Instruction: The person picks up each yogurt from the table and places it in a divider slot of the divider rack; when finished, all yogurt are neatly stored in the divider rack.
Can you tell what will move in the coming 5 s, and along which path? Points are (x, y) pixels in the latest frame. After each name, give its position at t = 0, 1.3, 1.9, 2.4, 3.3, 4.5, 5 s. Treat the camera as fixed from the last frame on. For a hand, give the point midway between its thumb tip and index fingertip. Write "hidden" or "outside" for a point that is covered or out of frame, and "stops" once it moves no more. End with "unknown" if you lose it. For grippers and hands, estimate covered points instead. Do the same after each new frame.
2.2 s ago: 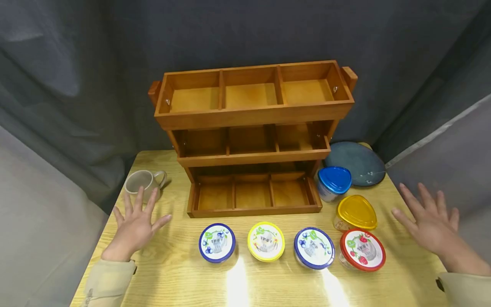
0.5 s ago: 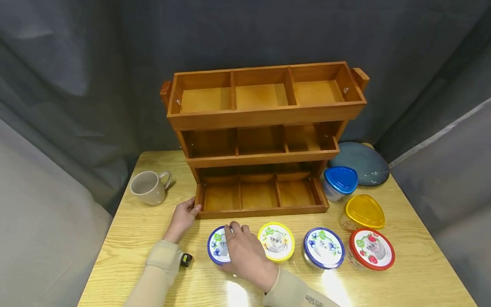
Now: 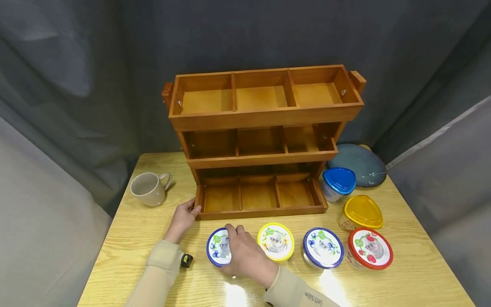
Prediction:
yogurt cup with round blue-rimmed lid: (222, 248) (224, 190) (217, 193) stops
right hand: (231, 245) (231, 187) (225, 188) (227, 189) (278, 230) (275, 240) (274, 243)

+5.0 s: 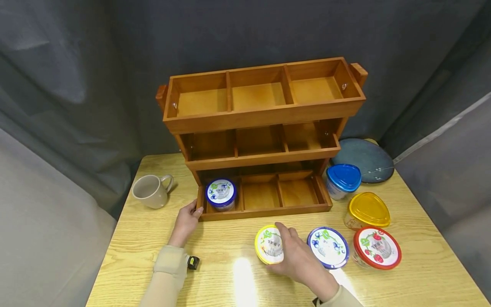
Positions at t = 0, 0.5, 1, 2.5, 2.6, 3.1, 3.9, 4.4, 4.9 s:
yogurt cup with round yellow-rimmed lid: (272, 246) (271, 246) (279, 223) (256, 185) (256, 186) (260, 191) stops
right hand: (277, 243) (276, 242) (285, 220) (262, 183) (262, 184) (266, 187) (266, 186) (280, 189) (320, 222)

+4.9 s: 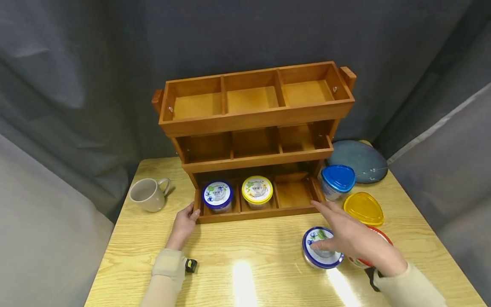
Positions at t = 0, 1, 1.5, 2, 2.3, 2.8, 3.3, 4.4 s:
yogurt cup with round blue-rimmed lid: (321, 248) (315, 246) (313, 250) (311, 247) (314, 233) (314, 192) (300, 187) (296, 189)
right hand: (314, 221) (316, 242) (316, 246) (314, 245) (318, 230) (320, 190) (305, 185) (301, 186)

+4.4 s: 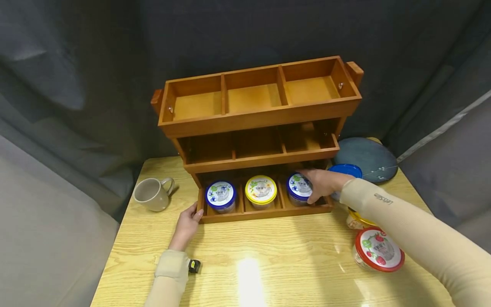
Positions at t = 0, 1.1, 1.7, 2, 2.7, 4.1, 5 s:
yogurt cup with round red-rimmed lid: (378, 251) (378, 251) (378, 251) (378, 251) (378, 251) (358, 253) (342, 251)
right hand: (306, 186) (308, 184) (333, 194) (363, 205) (392, 247) (367, 251) (348, 246)

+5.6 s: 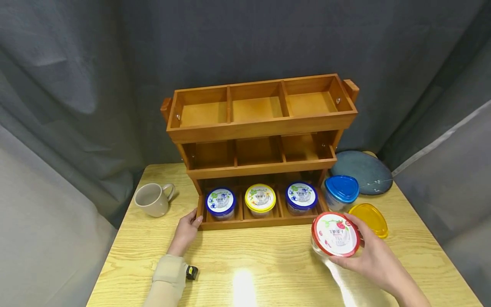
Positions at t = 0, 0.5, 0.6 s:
yogurt cup with round red-rimmed lid: (335, 236) (331, 178) (330, 166)
right hand: (341, 232) (337, 179) (336, 167)

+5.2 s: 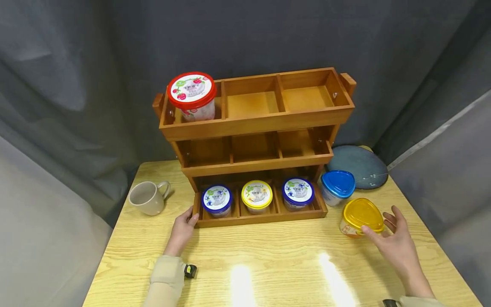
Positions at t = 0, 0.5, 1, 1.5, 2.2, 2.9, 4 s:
yogurt cup with triangular amber lid: (361, 217) (362, 217) (361, 218) (360, 218) (364, 221) (381, 143) (255, 72)
right hand: (382, 214) (372, 211) (367, 210) (367, 211) (369, 212) (385, 138) (262, 62)

